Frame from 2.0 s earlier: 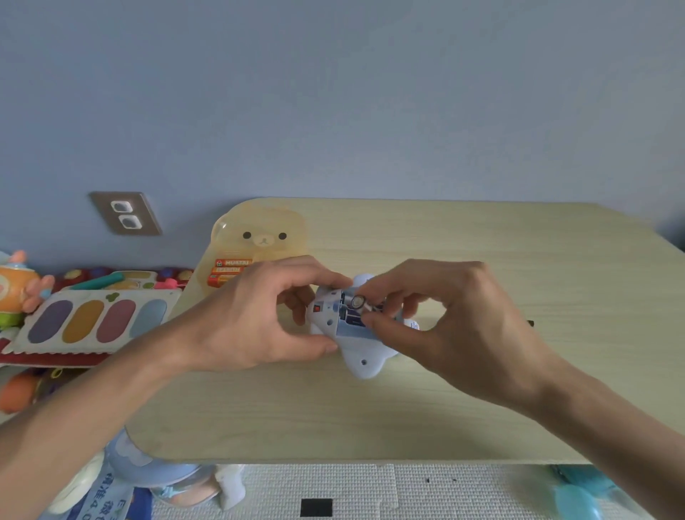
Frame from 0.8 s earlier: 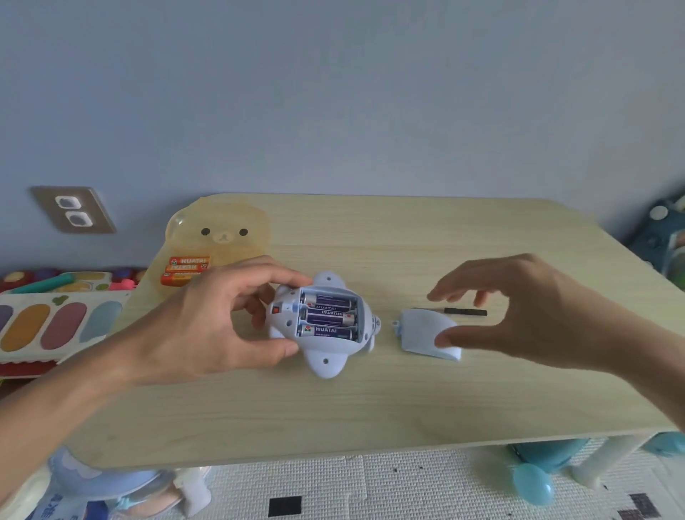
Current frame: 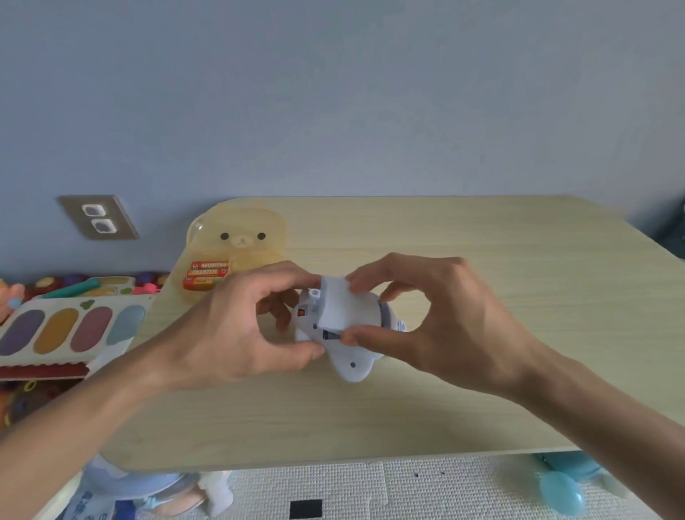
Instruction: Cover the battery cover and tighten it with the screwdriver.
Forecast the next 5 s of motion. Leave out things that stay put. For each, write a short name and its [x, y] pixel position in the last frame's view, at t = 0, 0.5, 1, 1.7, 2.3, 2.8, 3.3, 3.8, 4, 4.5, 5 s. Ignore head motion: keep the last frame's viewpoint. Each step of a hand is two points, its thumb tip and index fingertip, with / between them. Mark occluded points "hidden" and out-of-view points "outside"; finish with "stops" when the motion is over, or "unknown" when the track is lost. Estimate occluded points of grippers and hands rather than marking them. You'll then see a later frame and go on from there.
light blue animal toy: [348, 328] [346, 328] [353, 327] [365, 329] [365, 330] [368, 329] [366, 328] [365, 331] [366, 333] [367, 336] [359, 324]
light blue battery cover: [348, 307] [356, 312] [363, 317] [383, 328] stops
small black screwdriver: hidden hidden hidden [462, 272] [405, 305] [394, 294] [395, 292] [396, 297] [398, 303] [397, 304] [475, 286]
left hand: [322, 348]/[337, 299] [324, 289]/[340, 292] [338, 360]/[342, 289] [348, 349]/[350, 269] [355, 355]/[355, 278] [362, 357]/[359, 271] [358, 355]/[357, 274] [361, 358]/[358, 279] [363, 361]/[358, 280] [364, 361]/[358, 280] [340, 345]/[342, 284]
right hand: [349, 338]/[355, 293] [360, 341]/[364, 297] [377, 339]/[374, 290] [491, 281]/[485, 277] [436, 311]/[424, 305] [410, 287]/[425, 295] [429, 279]/[404, 285] [404, 292]/[413, 293] [393, 282]/[413, 300] [406, 293]/[436, 316] [478, 285]/[480, 290]

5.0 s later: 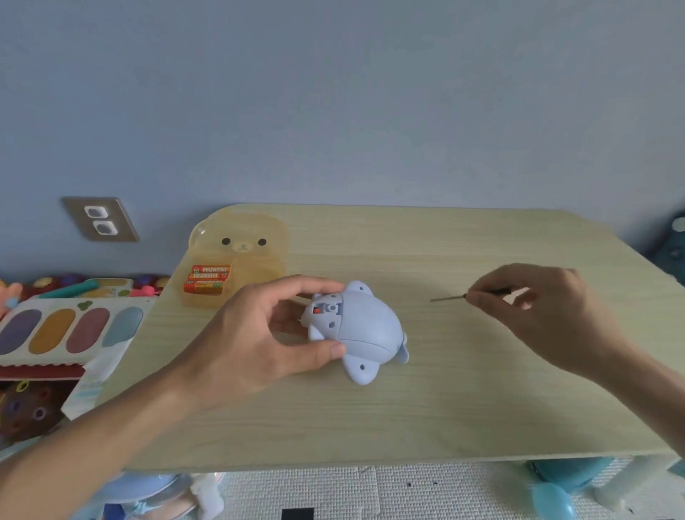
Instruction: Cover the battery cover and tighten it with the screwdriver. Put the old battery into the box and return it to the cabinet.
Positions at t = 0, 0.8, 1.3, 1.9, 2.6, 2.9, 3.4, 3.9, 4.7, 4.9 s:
light blue animal toy: [358, 329] [365, 280] [358, 267] [358, 275] stops
small black screwdriver: [470, 296] [479, 313] [485, 323] [485, 323] [485, 323] [485, 323] [485, 323] [470, 317] hidden hidden
yellow bear-face plastic box: [236, 258] [236, 258] [236, 258] [236, 258] [229, 275] [231, 278] [262, 307] [355, 332] hidden hidden
left hand: [338, 350]/[341, 290] [345, 291]/[335, 248] [336, 273]/[323, 225] [192, 220]/[207, 231] [199, 286]/[206, 247] [212, 304]/[221, 248] [259, 342]/[268, 269] [363, 381]/[353, 295] unknown
right hand: [472, 295]/[474, 300] [400, 297]/[389, 258] [395, 282]/[388, 241] [284, 222]/[298, 221] [250, 273]/[259, 236] [252, 288]/[258, 245] [348, 275]/[351, 219] [481, 326]/[482, 318] unknown

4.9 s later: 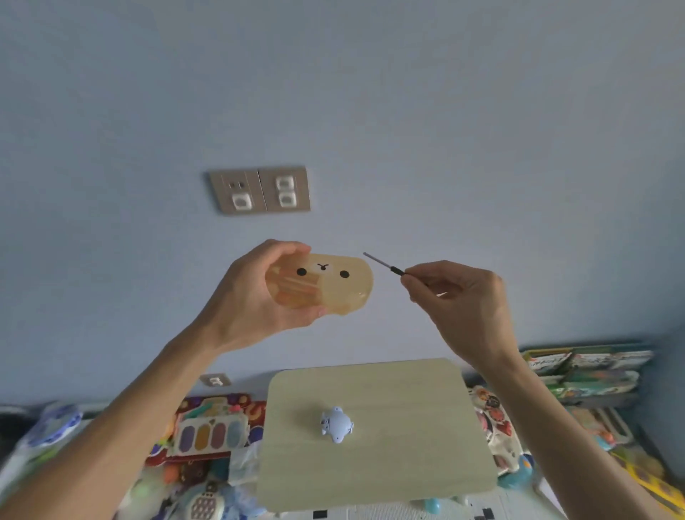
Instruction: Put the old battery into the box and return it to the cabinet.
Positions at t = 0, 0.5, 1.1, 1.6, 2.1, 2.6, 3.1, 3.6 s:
small black screwdriver: [393, 269] [681, 135] hidden hidden hidden hidden hidden outside
yellow bear-face plastic box: [319, 283] [487, 170] hidden hidden hidden hidden hidden outside
left hand: [320, 319]/[310, 255] [469, 221]/[469, 121] unknown
right hand: [411, 281]/[409, 281] outside unknown

